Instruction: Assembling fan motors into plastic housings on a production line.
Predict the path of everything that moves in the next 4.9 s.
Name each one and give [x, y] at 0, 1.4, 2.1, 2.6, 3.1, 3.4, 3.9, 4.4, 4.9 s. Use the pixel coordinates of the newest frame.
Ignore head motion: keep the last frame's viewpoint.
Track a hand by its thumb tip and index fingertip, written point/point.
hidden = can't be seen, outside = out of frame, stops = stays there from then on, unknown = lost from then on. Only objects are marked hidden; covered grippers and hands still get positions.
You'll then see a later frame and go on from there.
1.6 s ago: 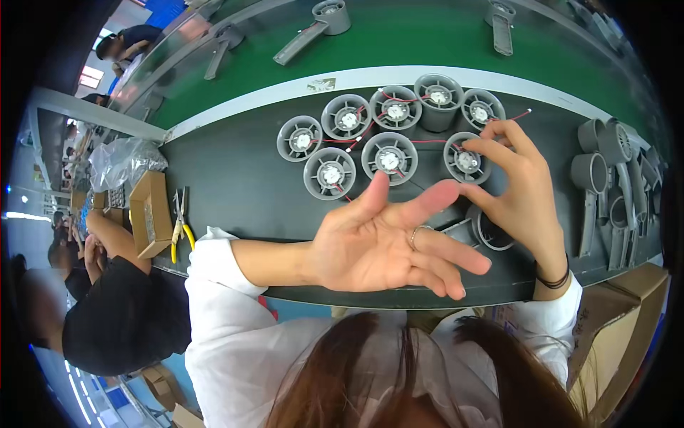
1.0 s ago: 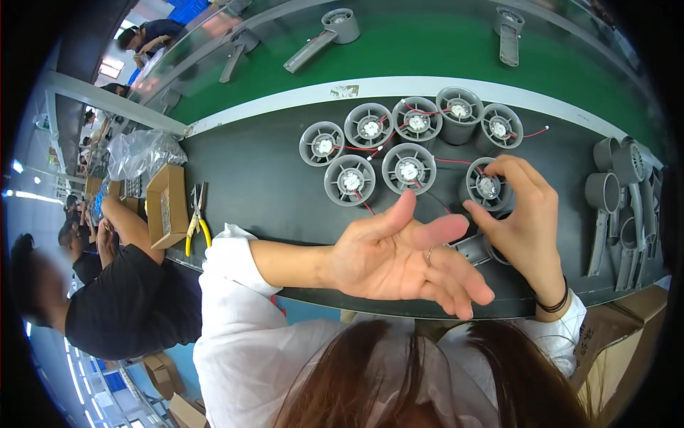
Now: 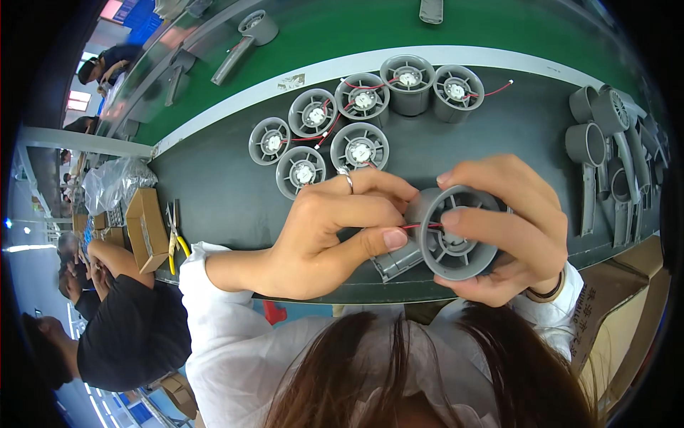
grey fan motor with red wire: [454, 231] [463, 226] [536, 191] [537, 250] [520, 283] [474, 231] [473, 232] [449, 248] [438, 250]
grey plastic fan housing with handle: [406, 259] [406, 259] [477, 203] [477, 216] [492, 233] [449, 202] [449, 198] [419, 223] [406, 225]
left hand: [396, 236]/[402, 232] [389, 242]/[397, 248] [422, 264]/[446, 216] [425, 269]/[445, 234] [432, 278]/[452, 252] [418, 241]/[422, 225] [420, 234]/[420, 221] [410, 255]/[416, 225] [398, 251]/[406, 241]
right hand: [437, 264]/[451, 211] [475, 293]/[447, 235] [524, 202]/[527, 181] [524, 238]/[522, 224] [510, 276]/[510, 263] [457, 241]/[462, 236] [454, 240]/[460, 232] [429, 262]/[444, 230] [409, 251]/[419, 245]

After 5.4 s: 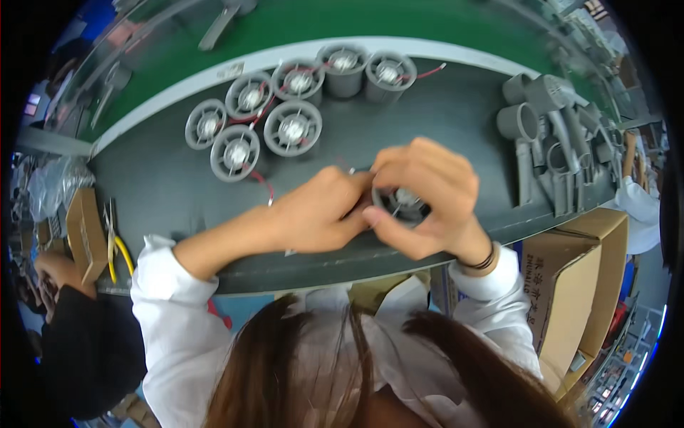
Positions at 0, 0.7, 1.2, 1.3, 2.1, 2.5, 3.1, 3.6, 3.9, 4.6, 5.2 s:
grey fan motor with red wire: [404, 200] [400, 203] [402, 203] [400, 202] [403, 226] [404, 219] [392, 193] [383, 204] [383, 204] [384, 210] [389, 217]
grey plastic fan housing with handle: [378, 200] [385, 238] [385, 229] [384, 224] [385, 225] [385, 219] [378, 210] [374, 210] [374, 210] [380, 218] [389, 228]
left hand: [368, 213]/[375, 193] [356, 217]/[357, 218] [358, 216]/[366, 203] [355, 220]/[364, 196] [363, 232]/[364, 206] [359, 225]/[359, 202] [361, 203]/[356, 196] [355, 207]/[352, 199] [357, 203]/[354, 196] [351, 216]/[353, 211] [358, 227]/[360, 213]
right hand: [376, 208]/[386, 181] [389, 214]/[379, 171] [403, 236]/[385, 181] [406, 236]/[380, 179] [389, 222]/[385, 196] [389, 203]/[386, 180] [384, 184]/[378, 155] [395, 189]/[378, 161] [397, 185]/[380, 159] [391, 207]/[388, 168] [404, 244]/[398, 184]

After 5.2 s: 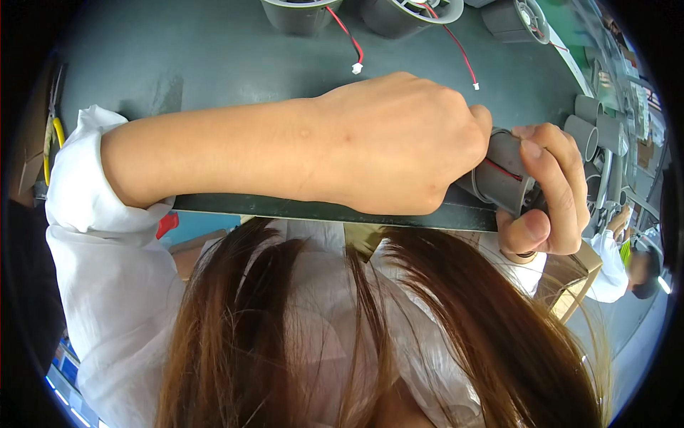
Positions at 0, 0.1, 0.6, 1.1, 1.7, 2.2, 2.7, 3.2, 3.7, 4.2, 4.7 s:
grey fan motor with red wire: [509, 174] [506, 172] [508, 172] [511, 178] [502, 186] [507, 175] [501, 207] [510, 189] [513, 145] [516, 157] [521, 159]
grey plastic fan housing with handle: [471, 180] [468, 179] [467, 180] [473, 193] [478, 142] [463, 134] [473, 152] [470, 138] [471, 139] [477, 187] [480, 192]
left hand: [424, 158]/[428, 141] [422, 154]/[426, 138] [425, 150]/[428, 137] [415, 160]/[441, 144] [431, 173]/[432, 156] [412, 168]/[409, 156] [414, 173]/[401, 166] [403, 167]/[416, 150] [427, 142]/[430, 128] [441, 148]/[437, 144] [437, 155]/[435, 150]
right hand: [533, 226]/[525, 138] [528, 217]/[524, 132] [543, 186]/[535, 132] [535, 204]/[532, 132] [477, 201]/[523, 147] [455, 209]/[515, 136] [424, 217]/[530, 180] [452, 188]/[537, 153] [531, 183]/[515, 76] [591, 182]/[516, 83] [550, 200]/[501, 100]

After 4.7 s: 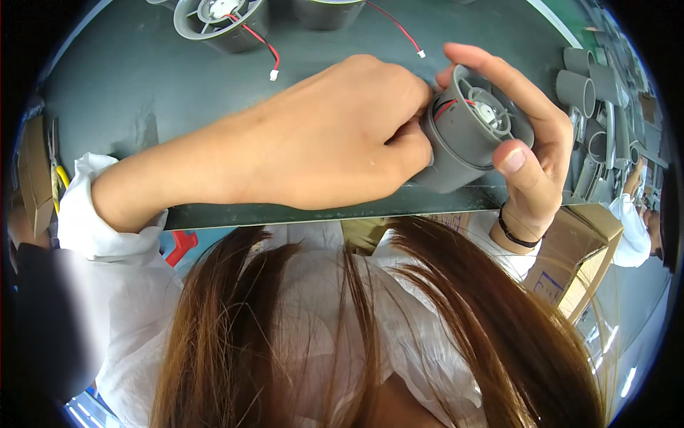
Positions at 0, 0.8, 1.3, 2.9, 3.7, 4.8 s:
grey fan motor with red wire: [479, 116] [491, 148] [478, 167] [494, 142] [457, 170] [452, 178]
grey plastic fan housing with handle: [444, 164] [451, 186] [439, 178] [450, 121] [416, 147] [413, 151]
left hand: [391, 132]/[395, 127] [400, 159]/[403, 155] [391, 160]/[402, 143] [389, 169]/[401, 152] [347, 197]/[351, 187] [350, 196]/[361, 189]
right hand: [511, 156]/[451, 57] [506, 185]/[474, 86] [435, 215]/[473, 117] [463, 175]/[484, 92] [425, 220]/[440, 121] [408, 244]/[442, 116]

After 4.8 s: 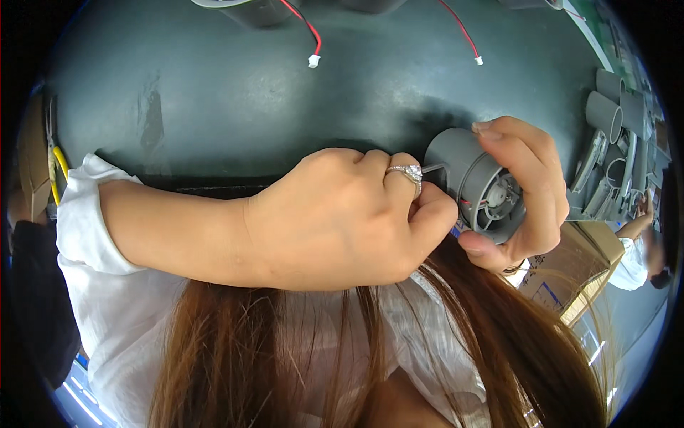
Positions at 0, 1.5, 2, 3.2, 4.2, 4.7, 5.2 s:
grey fan motor with red wire: [493, 198] [503, 216] [468, 184] hidden hidden hidden hidden
grey plastic fan housing with handle: [451, 160] [460, 183] [442, 160] hidden hidden hidden hidden
grey plastic fan housing with handle: [603, 119] [603, 119] [603, 119] [603, 119] [602, 123] [583, 104] [491, 17]
left hand: [380, 199]/[394, 195] [379, 215]/[390, 214] [358, 224]/[360, 215] unknown
right hand: [441, 258]/[489, 131] [449, 258]/[510, 133] [438, 229]/[474, 103] [460, 173]/[471, 133] [561, 144]/[589, 145] [531, 133]/[562, 131] [546, 99]/[551, 72]

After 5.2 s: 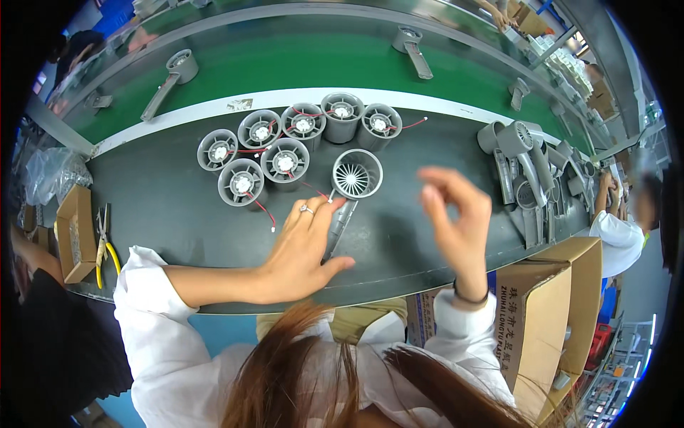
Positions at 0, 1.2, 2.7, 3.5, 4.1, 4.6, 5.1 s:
grey plastic fan housing with handle: [356, 177] [385, 226] [414, 236] [411, 243] [405, 244] [401, 239] [406, 250]
grey fan motor with red wire: [379, 125] [424, 170] [456, 238] [450, 276] [441, 276] [429, 272] [430, 270]
left hand: [349, 261]/[342, 201] [325, 258]/[349, 223] [366, 263]/[395, 217] [367, 277]/[384, 238] [372, 279]/[383, 251] [373, 271]/[375, 261] [360, 277]/[370, 258]
right hand: [423, 196]/[421, 177] [409, 188]/[419, 145] [437, 238]/[451, 223] [428, 280]/[456, 262] [419, 287]/[443, 263] [407, 293]/[431, 258] [419, 306]/[441, 262]

